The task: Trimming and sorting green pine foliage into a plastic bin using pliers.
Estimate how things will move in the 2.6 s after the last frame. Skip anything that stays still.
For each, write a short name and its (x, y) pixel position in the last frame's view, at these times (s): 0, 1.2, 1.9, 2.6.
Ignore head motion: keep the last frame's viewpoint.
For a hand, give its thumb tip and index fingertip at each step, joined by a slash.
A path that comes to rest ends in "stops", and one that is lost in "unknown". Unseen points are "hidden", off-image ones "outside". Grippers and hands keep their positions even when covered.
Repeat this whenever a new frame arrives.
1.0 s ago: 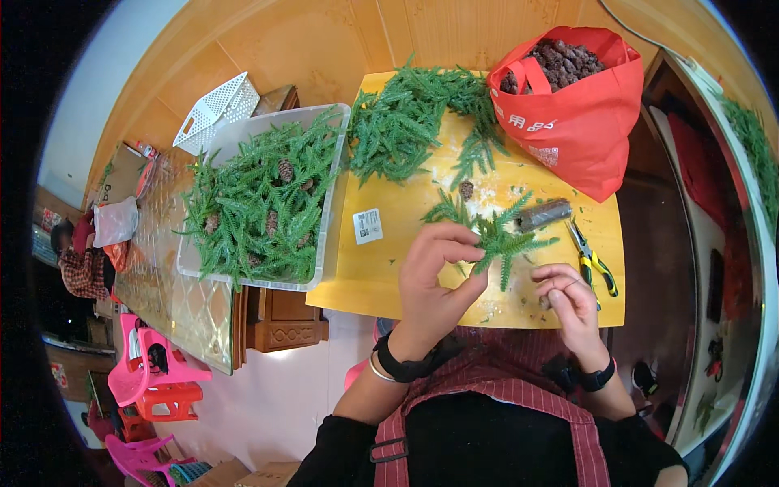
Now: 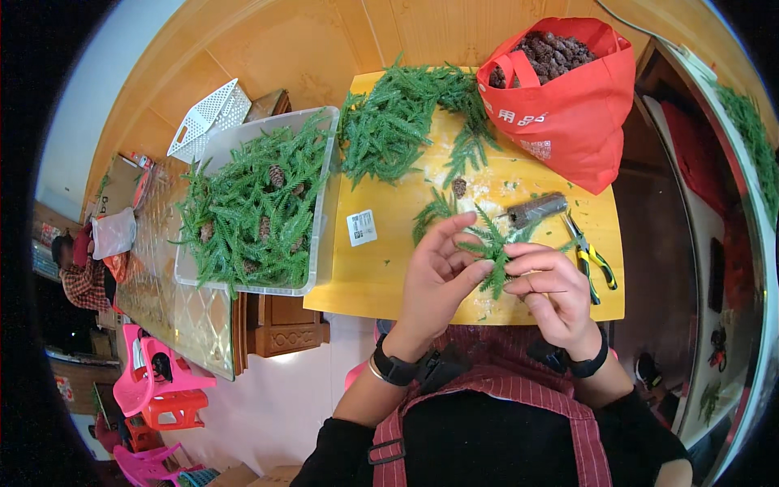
thin brown wire: (543, 291) (533, 289) (577, 282) (539, 267)
left hand: (487, 266)/(469, 217) (481, 268)/(459, 229) (479, 266)/(470, 246) (504, 288)/(461, 213)
right hand: (532, 291)/(514, 287) (523, 287)/(507, 286) (552, 282)/(539, 280) (525, 279)/(517, 294)

